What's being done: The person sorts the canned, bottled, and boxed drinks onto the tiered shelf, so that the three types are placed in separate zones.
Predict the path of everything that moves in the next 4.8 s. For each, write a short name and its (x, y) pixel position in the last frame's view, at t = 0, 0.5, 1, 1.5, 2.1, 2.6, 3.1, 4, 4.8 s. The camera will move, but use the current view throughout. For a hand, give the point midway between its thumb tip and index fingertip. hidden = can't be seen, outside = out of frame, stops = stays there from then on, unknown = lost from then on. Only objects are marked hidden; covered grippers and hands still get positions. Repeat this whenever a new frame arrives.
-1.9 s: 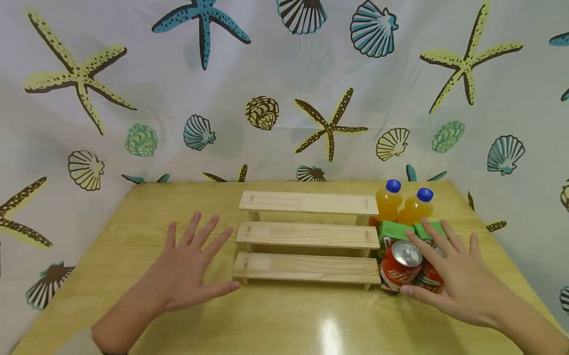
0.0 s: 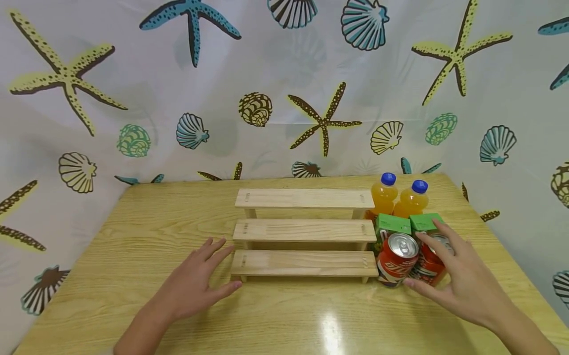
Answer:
right hand: (382, 249) (387, 247) (395, 246) (397, 249) (400, 247) (403, 246) (405, 244) (404, 245) (409, 246)

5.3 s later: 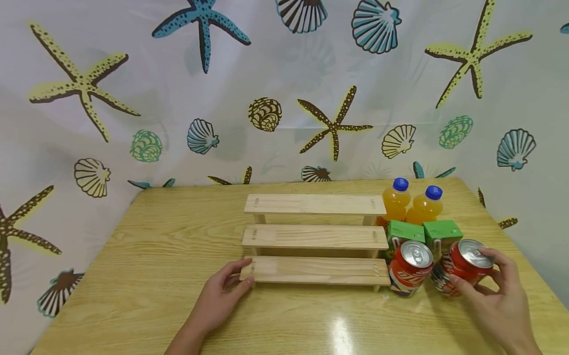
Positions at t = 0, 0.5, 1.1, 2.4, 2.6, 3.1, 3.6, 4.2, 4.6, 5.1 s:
red Coca-Cola can: (462, 267) (470, 265) (479, 258) (463, 241) (455, 240) (432, 239) (413, 235) (389, 232) (373, 228) (353, 221)
right hand: (431, 251) (442, 248) (450, 242) (437, 226) (430, 224) (409, 222) (391, 221) (367, 217) (351, 215) (332, 208)

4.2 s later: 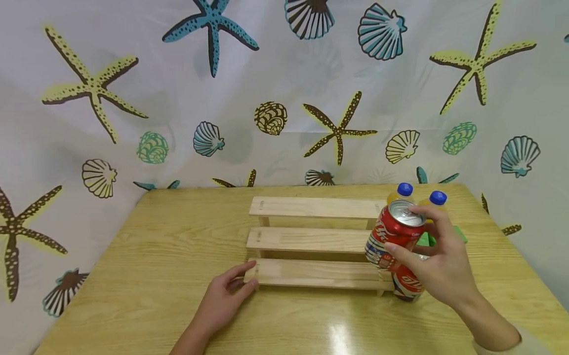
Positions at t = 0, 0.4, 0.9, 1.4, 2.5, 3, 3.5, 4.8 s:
red Coca-Cola can: (395, 236) (379, 231) (358, 225) (344, 222) (312, 202) (301, 194) (291, 190) (287, 185)
right hand: (373, 221) (357, 218) (337, 211) (324, 209) (293, 192) (282, 184) (273, 180) (271, 174)

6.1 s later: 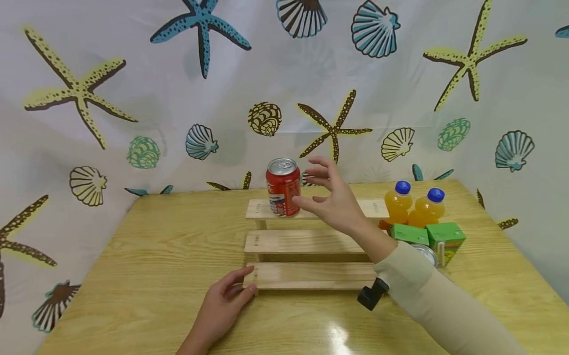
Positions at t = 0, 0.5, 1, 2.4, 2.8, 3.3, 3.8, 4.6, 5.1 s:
right hand: (284, 177) (289, 181) (290, 187) (304, 204) (309, 208) (319, 211) (326, 215) (347, 221) (355, 224)

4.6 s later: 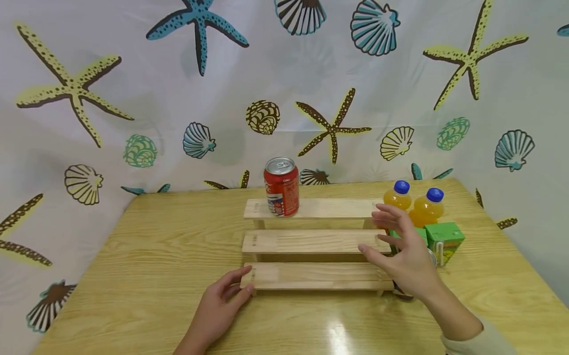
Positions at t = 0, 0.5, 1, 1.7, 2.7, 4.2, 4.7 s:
red Coca-Cola can: (405, 283) (405, 283) (405, 283) (405, 283) (416, 269) stops
right hand: (345, 220) (353, 224) (361, 228) (376, 232) (386, 243) (385, 255) (387, 253)

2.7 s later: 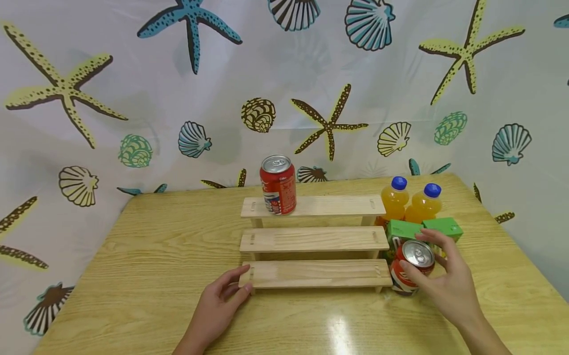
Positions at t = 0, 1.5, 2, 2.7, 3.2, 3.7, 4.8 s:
red Coca-Cola can: (412, 266) (411, 263) (414, 262) (416, 260) (416, 261) (419, 261) (427, 257)
right hand: (383, 240) (383, 252) (384, 250) (384, 252) (385, 253) (390, 253) (396, 248)

